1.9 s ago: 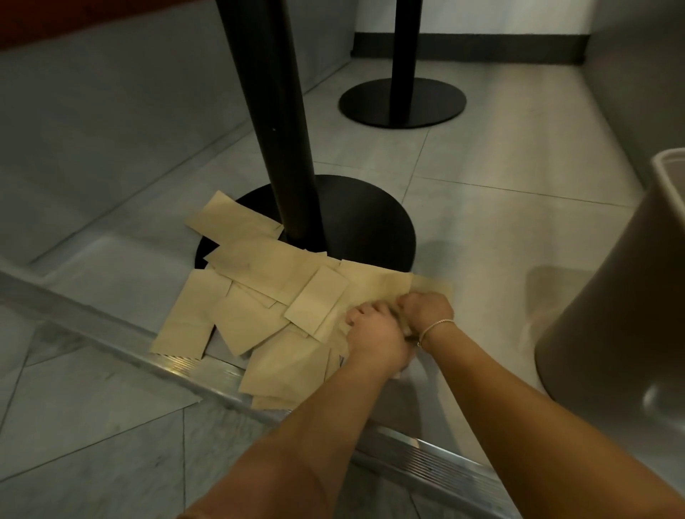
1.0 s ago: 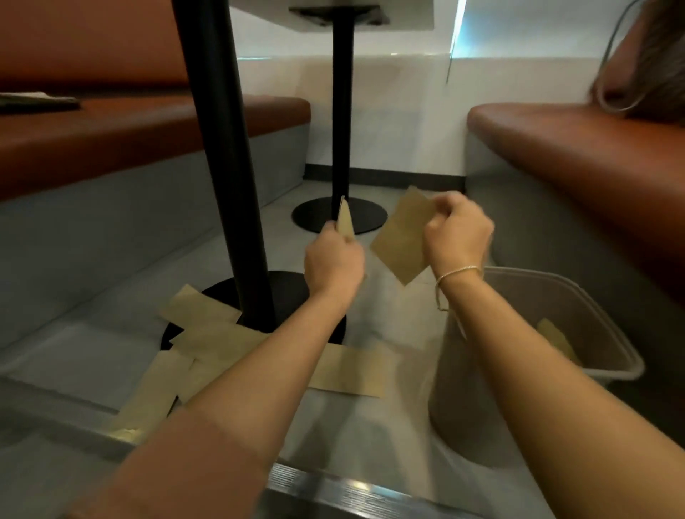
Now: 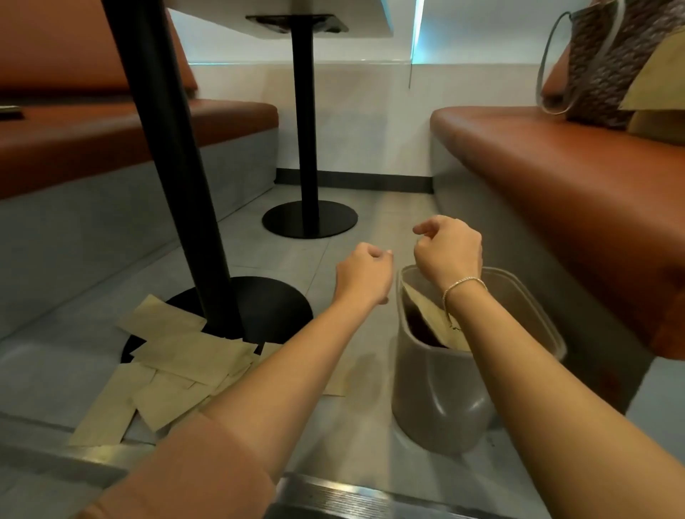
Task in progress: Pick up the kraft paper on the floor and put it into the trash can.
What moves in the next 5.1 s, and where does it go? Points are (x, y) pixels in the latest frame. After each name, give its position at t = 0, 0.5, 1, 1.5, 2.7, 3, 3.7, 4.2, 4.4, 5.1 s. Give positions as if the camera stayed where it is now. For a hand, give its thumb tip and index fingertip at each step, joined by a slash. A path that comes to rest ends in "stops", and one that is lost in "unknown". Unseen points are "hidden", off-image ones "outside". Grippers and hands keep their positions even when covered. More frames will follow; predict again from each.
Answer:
kraft paper sheet: (336, 378) (336, 378) (297, 366) (304, 364) (456, 194) (475, 323) hidden hidden hidden hidden
kraft paper sheet: hidden hidden (229, 363) (224, 348) (369, 184) (426, 221) hidden hidden hidden hidden
kraft paper sheet: hidden hidden hidden hidden hidden hidden hidden (229, 421) (227, 422) (268, 327)
kraft paper sheet: (193, 356) (193, 356) (193, 356) (193, 356) (193, 356) (193, 356) (193, 356) (193, 356) (176, 350) (181, 367)
left hand: (385, 246)/(382, 251) (256, 358)/(250, 359) (230, 369)/(209, 363) (201, 365)/(202, 361) (343, 164)/(358, 179) (407, 195)/(415, 209) (277, 310)/(279, 321) (202, 370)/(188, 361) (206, 371)/(193, 368) (241, 367)/(235, 340)
right hand: (426, 233)/(416, 222) (323, 347)/(324, 341) (308, 382)/(342, 361) (306, 386)/(330, 384) (495, 152)/(479, 137) (492, 227)/(492, 225) (313, 285)/(311, 285) (253, 377)/(253, 388) (253, 376)/(252, 386) (302, 324)/(298, 321)

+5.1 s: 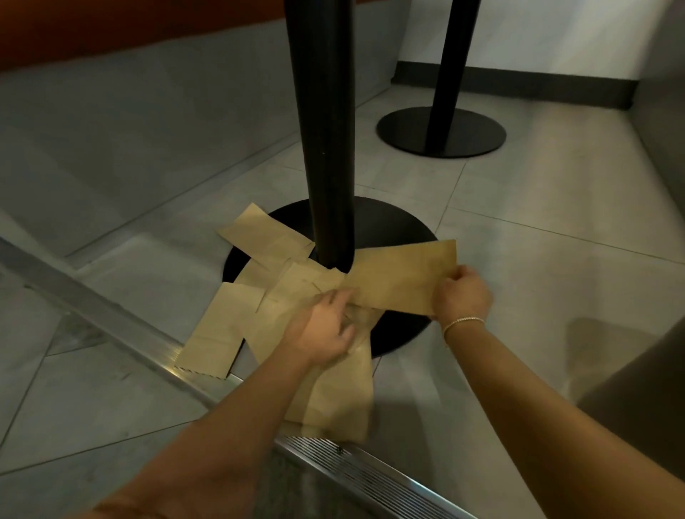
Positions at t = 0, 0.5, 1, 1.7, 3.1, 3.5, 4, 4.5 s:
kraft paper sheet: (405, 277) (426, 250) (580, 145) hidden hidden hidden hidden hidden
kraft paper sheet: (287, 305) (319, 285) (342, 183) outside hidden hidden hidden hidden
kraft paper sheet: hidden hidden hidden hidden (293, 306) (317, 296) (317, 293) (310, 290)
left hand: (358, 321)/(352, 283) (316, 305)/(315, 297) (327, 221)/(324, 217) outside (360, 298)/(361, 296) (342, 329)/(327, 308) (353, 314)/(330, 301) (333, 298)/(326, 307)
right hand: (456, 284)/(445, 276) (497, 262)/(479, 245) outside/(669, 82) unknown

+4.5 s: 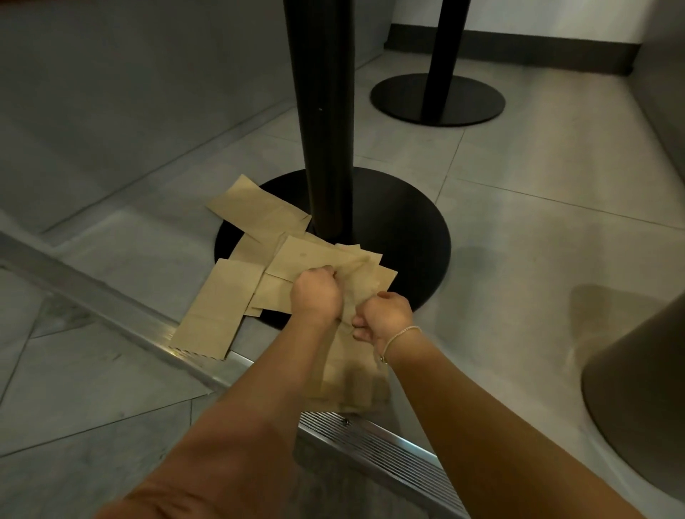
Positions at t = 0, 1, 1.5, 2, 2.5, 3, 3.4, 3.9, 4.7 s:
kraft paper sheet: (366, 287) (394, 242) outside hidden hidden hidden hidden hidden hidden
kraft paper sheet: (310, 262) (332, 189) outside outside hidden hidden hidden hidden hidden
kraft paper sheet: hidden hidden hidden (361, 290) (361, 290) (361, 290) (354, 280) (346, 267) (540, 190)
kraft paper sheet: hidden hidden hidden (292, 288) (292, 288) (296, 277) (293, 276) (299, 271) (361, 178)
left hand: (334, 270)/(327, 280) (321, 211)/(328, 223) outside outside (366, 265)/(359, 267) (326, 300)/(293, 280) (315, 290)/(290, 284) (298, 293)/(291, 286) (335, 183)/(333, 189)
right hand: (360, 311)/(363, 300) (444, 229)/(428, 230) outside unknown

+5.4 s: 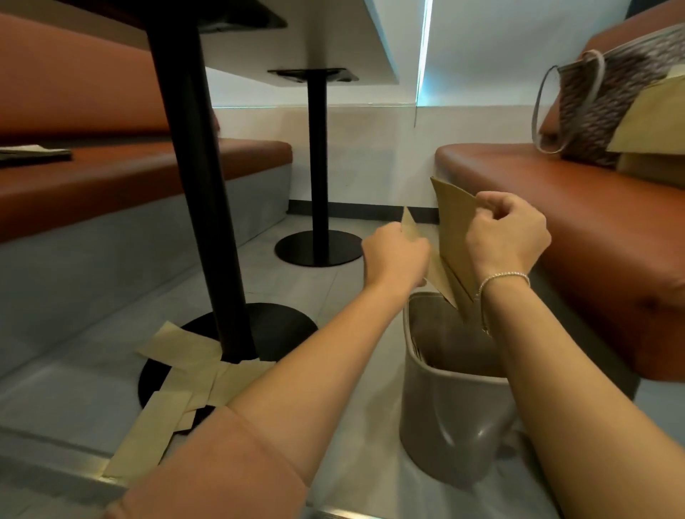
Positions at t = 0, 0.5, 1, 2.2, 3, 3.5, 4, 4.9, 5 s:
kraft paper sheet: (244, 380) (244, 380) (244, 380) (235, 370) (212, 346) (257, 310) (405, 237) hidden hidden
kraft paper sheet: hidden hidden (237, 440) (256, 400) (266, 362) (310, 321) (466, 260) hidden hidden
left hand: (410, 243)/(417, 248) (355, 303)/(357, 308) (205, 404)/(198, 407) (232, 382)/(230, 394) (213, 361)/(216, 373) (246, 300)/(249, 321) (373, 210)/(375, 222) (253, 379)/(250, 380) (249, 397)/(242, 389)
right hand: (492, 203)/(480, 188) (413, 270)/(398, 259) (293, 397)/(286, 397) (246, 410)/(251, 417) (273, 374)/(274, 379) (335, 297)/(332, 297) (488, 215)/(476, 194) (312, 368)/(307, 362) (302, 396)/(299, 393)

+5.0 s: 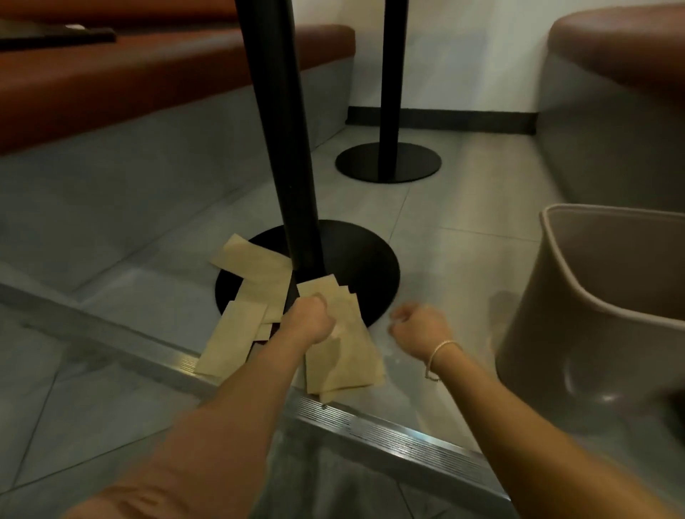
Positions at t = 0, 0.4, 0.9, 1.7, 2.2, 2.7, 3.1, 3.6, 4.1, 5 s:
kraft paper sheet: (320, 294) (320, 299) (315, 297) (327, 250) (434, 259) (617, 276) hidden hidden hidden hidden
kraft paper sheet: (348, 355) (346, 354) (339, 341) (406, 309) (648, 163) outside hidden hidden hidden hidden
kraft paper sheet: hidden hidden hidden (341, 318) (341, 318) (341, 318) (341, 318) (341, 318) (330, 308) (317, 257)
kraft paper sheet: hidden hidden hidden (351, 373) (351, 373) (351, 373) (351, 373) (351, 373) (353, 368) (379, 319)
left hand: (331, 316)/(321, 307) (341, 335)/(320, 308) (316, 313)/(314, 317) (312, 262)/(312, 270) unknown
right hand: (395, 322)/(389, 317) (361, 368)/(370, 356) (346, 351)/(344, 347) (419, 257)/(416, 249) outside outside (479, 224)/(462, 219) (389, 350)/(390, 343) (364, 358)/(376, 354) (409, 272)/(406, 279)

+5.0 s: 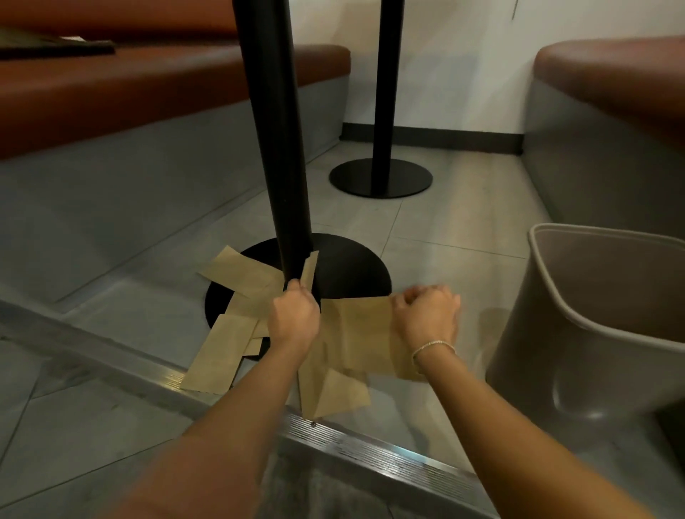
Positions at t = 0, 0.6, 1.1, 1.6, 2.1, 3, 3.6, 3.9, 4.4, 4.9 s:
kraft paper sheet: (309, 273) (466, 139) (604, 302) hidden hidden hidden hidden hidden hidden hidden
kraft paper sheet: (369, 335) (590, 194) outside hidden hidden hidden hidden hidden hidden hidden
kraft paper sheet: (335, 391) (335, 391) (335, 391) (335, 391) (324, 360) (345, 339) (549, 206) outside hidden hidden
kraft paper sheet: (219, 353) (219, 353) (219, 353) (219, 353) (223, 344) (252, 316) (439, 214) (582, 181) hidden hidden
left hand: (302, 286)/(299, 289) (441, 154)/(452, 171) (636, 185)/(602, 211) (357, 295)/(359, 308) (248, 356)/(219, 346) (227, 334)/(227, 334) (417, 220)/(403, 211) (536, 171)/(523, 144) (546, 224)/(530, 232) (288, 318)/(277, 320)
right hand: (399, 289)/(396, 296) (654, 102)/(628, 116) (661, 157)/(665, 162) (417, 304)/(413, 317) (340, 383)/(356, 366) (356, 353)/(364, 343) (590, 127)/(558, 116) outside (585, 203)/(565, 198) (385, 308)/(374, 312)

